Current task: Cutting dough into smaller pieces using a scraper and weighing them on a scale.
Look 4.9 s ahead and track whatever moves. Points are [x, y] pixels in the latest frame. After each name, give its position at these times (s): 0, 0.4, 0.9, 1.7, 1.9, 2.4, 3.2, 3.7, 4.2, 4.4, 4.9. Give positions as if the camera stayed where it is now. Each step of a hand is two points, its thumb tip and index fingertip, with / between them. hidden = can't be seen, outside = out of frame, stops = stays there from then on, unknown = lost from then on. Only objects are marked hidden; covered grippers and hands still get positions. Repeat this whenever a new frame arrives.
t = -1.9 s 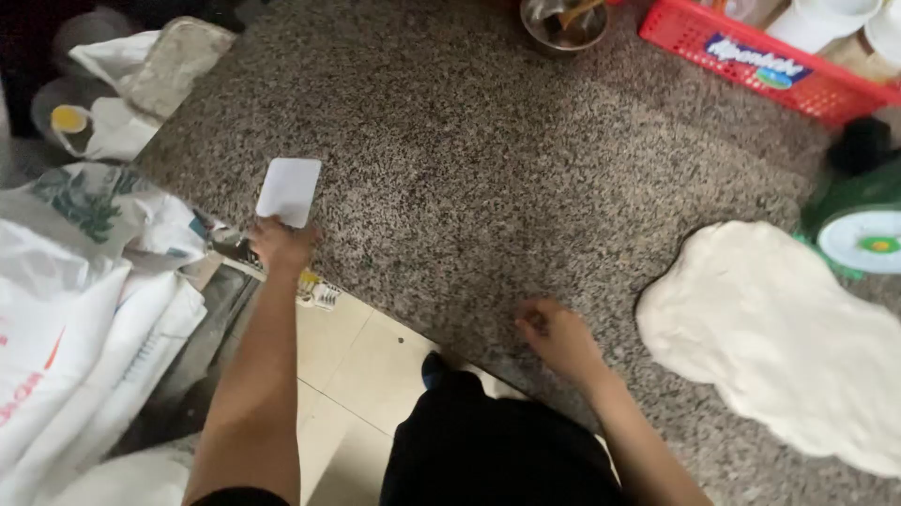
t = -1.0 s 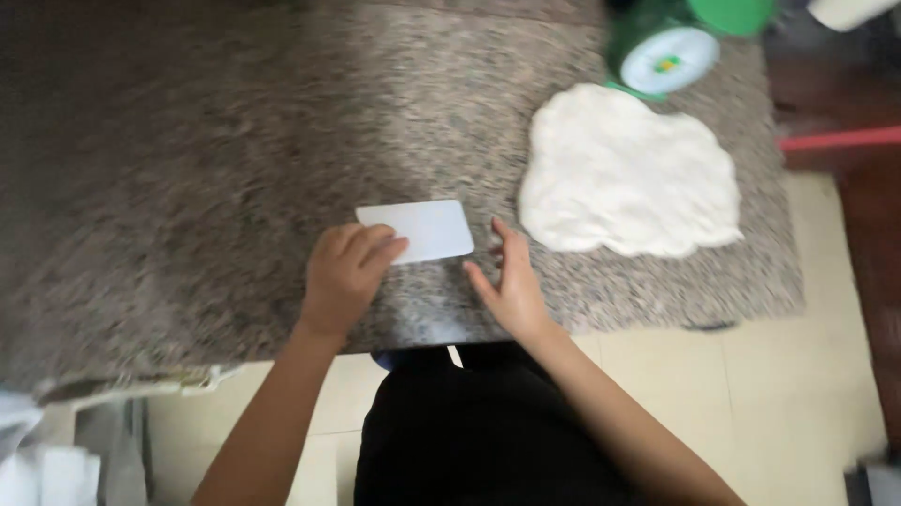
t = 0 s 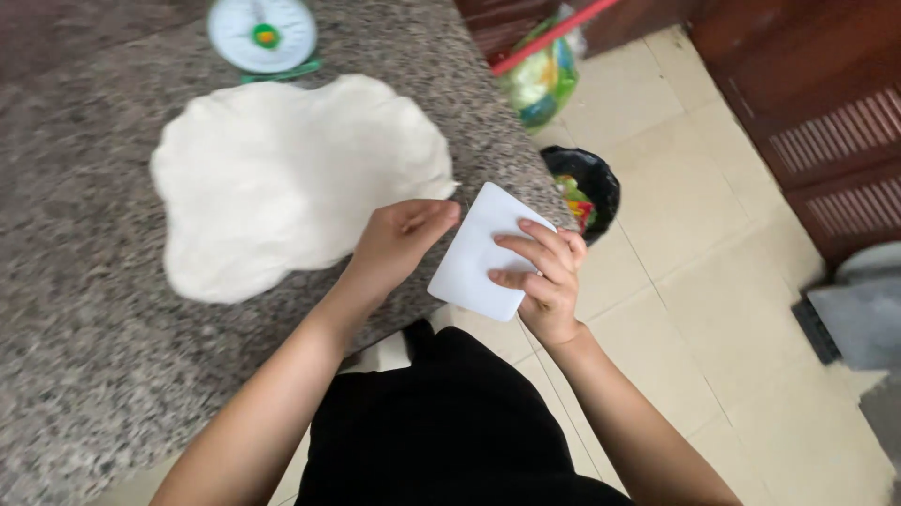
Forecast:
white plastic dough scraper: [491, 252] [579, 245] [647, 256] [665, 266] [664, 260] [645, 263] [579, 248] [374, 244] [239, 255] [198, 286] [179, 311]
left hand: [452, 214]/[456, 211] [560, 203]/[555, 207] [600, 207]/[587, 225] [635, 219]/[623, 230] [587, 226]/[572, 245] [592, 238]/[601, 182] [420, 314]/[408, 317] [231, 406]/[191, 384] [193, 359]/[161, 342] [219, 322]/[212, 308] [218, 306]/[185, 307]
right hand: [494, 270]/[496, 279] [577, 261]/[581, 274] [640, 269]/[642, 281] [659, 279]/[656, 290] [659, 272]/[658, 286] [638, 275]/[644, 285] [574, 258]/[586, 236] [369, 242]/[374, 235] [235, 257]/[233, 241] [193, 296]/[173, 292] [189, 310]/[161, 307]

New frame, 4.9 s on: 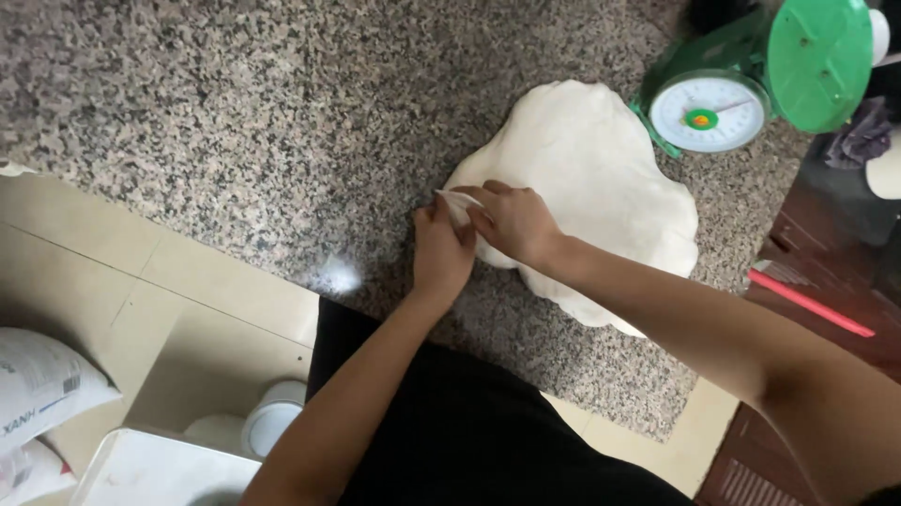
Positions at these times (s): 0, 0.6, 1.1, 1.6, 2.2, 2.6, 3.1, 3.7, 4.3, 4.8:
white plastic dough scraper: [460, 205] [440, 210] [540, 230] [506, 231] [485, 260] [591, 252] [556, 252] [523, 292] [611, 278] [587, 274]
long dough strip: hidden hidden [505, 262] [509, 257] [532, 263] [588, 284] [566, 267] [567, 292] [585, 291] [577, 290]
left hand: [469, 223]/[442, 192] [460, 239]/[451, 217] [514, 280]/[523, 249] [520, 288]/[527, 244] [512, 318]/[513, 275] [556, 305]/[578, 261] [575, 308]/[594, 273] [557, 350]/[575, 320] [620, 328]/[644, 296] [623, 337]/[636, 304]
right hand: [469, 213]/[452, 188] [458, 227]/[438, 200] [562, 252]/[546, 230] [535, 247]/[513, 225] [544, 283]/[516, 258] [640, 280]/[624, 255] [600, 271]/[589, 251] [589, 318]/[566, 301] [671, 307]/[654, 289] [641, 295]/[630, 279]

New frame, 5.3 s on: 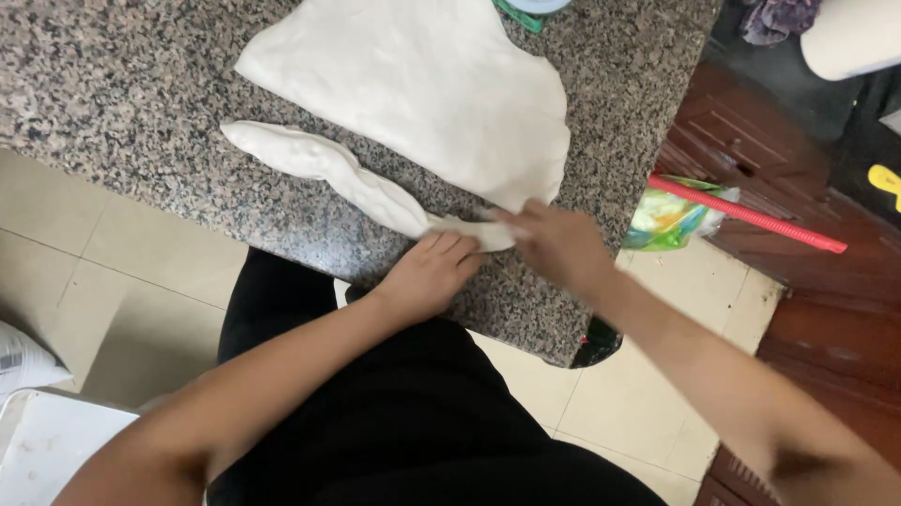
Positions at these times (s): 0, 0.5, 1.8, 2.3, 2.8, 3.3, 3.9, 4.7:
white plastic dough scraper: [501, 222] [514, 210] [469, 121] stops
long dough strip: [369, 190] [370, 193] [387, 206] [369, 235] [330, 240] [322, 230] stops
left hand: [461, 279]/[480, 257] [482, 270]/[516, 240] [313, 190]/[333, 157] [224, 219]/[272, 145] [244, 198]/[244, 154] outside outside outside
right hand: [517, 231]/[491, 210] [517, 217]/[501, 202] [451, 266]/[454, 229] [471, 291]/[500, 229] [429, 198]/[437, 179] [164, 16]/outside outside outside

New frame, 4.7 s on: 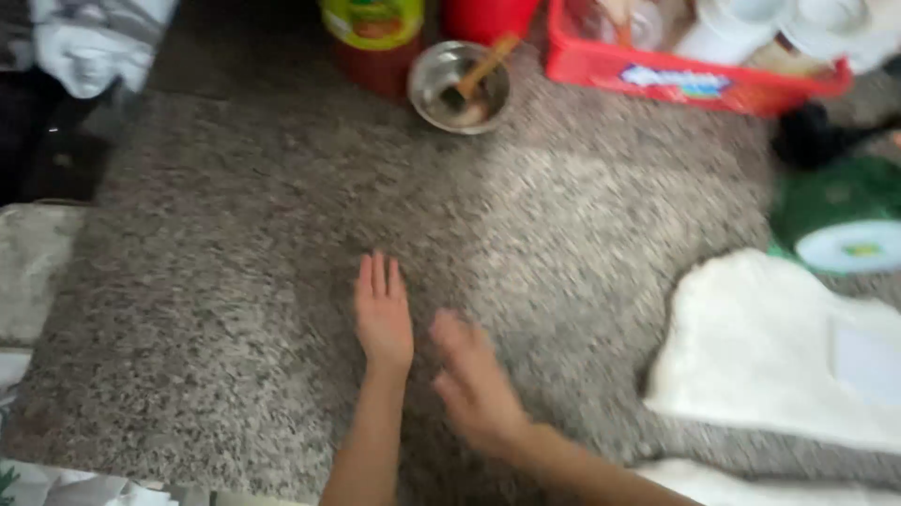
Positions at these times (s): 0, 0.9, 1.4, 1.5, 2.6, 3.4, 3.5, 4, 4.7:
white plastic dough scraper: [869, 360] [869, 360] [869, 360] [869, 360] [869, 360] [869, 360] [869, 360] [832, 359] outside
long dough strip: [774, 489] [774, 489] [774, 489] [774, 489] outside outside outside outside [789, 505]
left hand: [374, 275]/[367, 258] [808, 493]/[790, 426] [733, 458]/[793, 409] [726, 455]/[777, 404] outside/[760, 477] outside outside outside outside/[893, 498]
right hand: [445, 378]/[437, 325] outside/[836, 450] outside/[867, 413] outside/[882, 447] outside [900, 455]/outside [868, 422]/[890, 381] [827, 398]/[837, 333] outside

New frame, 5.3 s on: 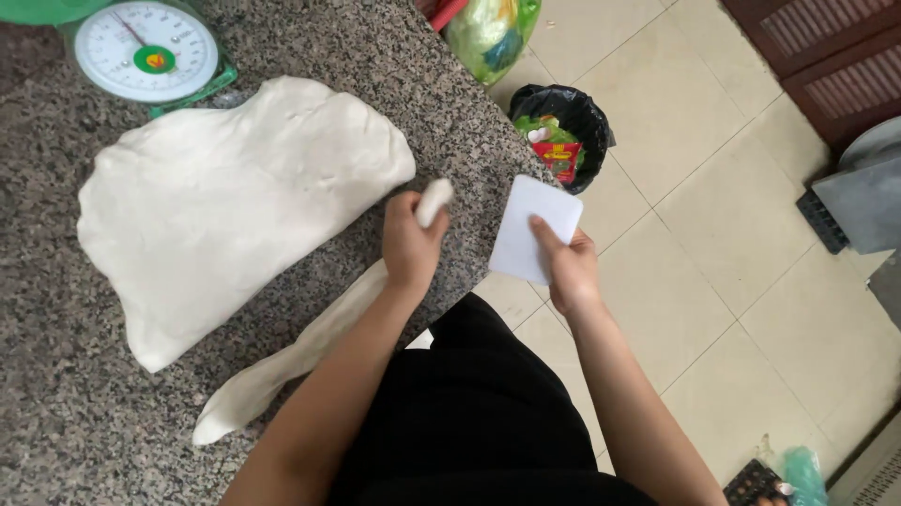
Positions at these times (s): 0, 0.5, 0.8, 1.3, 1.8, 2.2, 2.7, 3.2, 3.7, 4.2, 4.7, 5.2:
white plastic dough scraper: [535, 231] [424, 220] [416, 221] [461, 257] [457, 226] [437, 234] [444, 235] [481, 217] [453, 197] [427, 206] [376, 233] [385, 246]
long dough strip: [324, 330] [324, 330] [324, 338] [317, 331] [305, 352] stops
small tapered dough piece: hidden hidden [457, 219] [452, 220] [217, 69] [90, 39] [98, 34] [420, 176] [439, 210] [253, 103] [84, 43] [79, 26]
left hand: [440, 207]/[418, 206] [435, 253]/[418, 223] [430, 253]/[424, 235] [443, 253]/[420, 197] [253, 99]/[160, 34] [115, 53]/outside [135, 50]/outside [426, 190]/[418, 157] [446, 231]/[446, 200] [278, 117]/[219, 75] [108, 49]/outside [101, 26]/outside
right hand: [535, 221]/[532, 219] [446, 242]/[448, 210] [436, 244]/[437, 213] [476, 275]/[480, 240] [480, 205]/[502, 171] [465, 210]/[485, 186] [469, 218]/[484, 197] [494, 211]/[505, 187] [467, 218]/[466, 185] [446, 218]/[452, 186] [420, 214]/[425, 185] [420, 225]/[433, 202]

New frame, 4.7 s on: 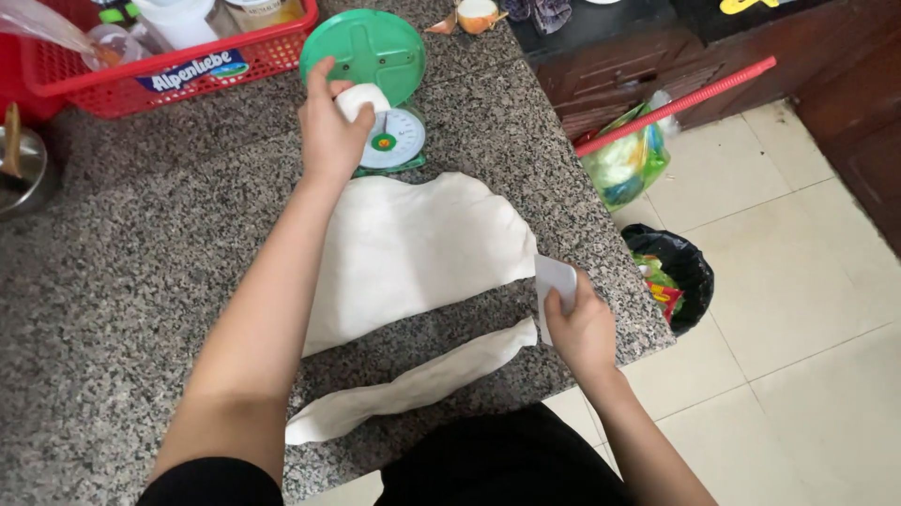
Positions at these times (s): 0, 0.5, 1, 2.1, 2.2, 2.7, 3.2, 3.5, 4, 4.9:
white plastic dough scraper: [556, 297] [552, 310] [551, 314] [550, 315] [562, 320] [533, 315] [511, 290] [536, 359] [564, 334] [549, 312]
long dough strip: [414, 387] [414, 387] [414, 387] [414, 387] [414, 387] [400, 367] [410, 369] [432, 390] stops
small tapered dough piece: [362, 103] [364, 92] [370, 94] [100, 319] stops
small dough chunk: hidden hidden hidden hidden hidden hidden hidden [524, 307] [464, 192] [399, 100]
left hand: [366, 108]/[329, 58] [370, 93]/[335, 40] [375, 98]/[348, 40] [173, 322]/[118, 302] [256, 335]/[247, 314] [512, 342]/[501, 310] [511, 339]/[506, 314] [513, 338]/[502, 287] [481, 210]/[458, 157] [403, 109]/[364, 65]
right hand: [553, 291]/[563, 267] [547, 301]/[562, 284] [547, 305]/[560, 289] [547, 308]/[563, 293] [556, 310]/[574, 296] [536, 322]/[543, 297] [511, 295]/[512, 279] [538, 372]/[540, 343] [562, 325]/[576, 304] [548, 323]/[557, 298]

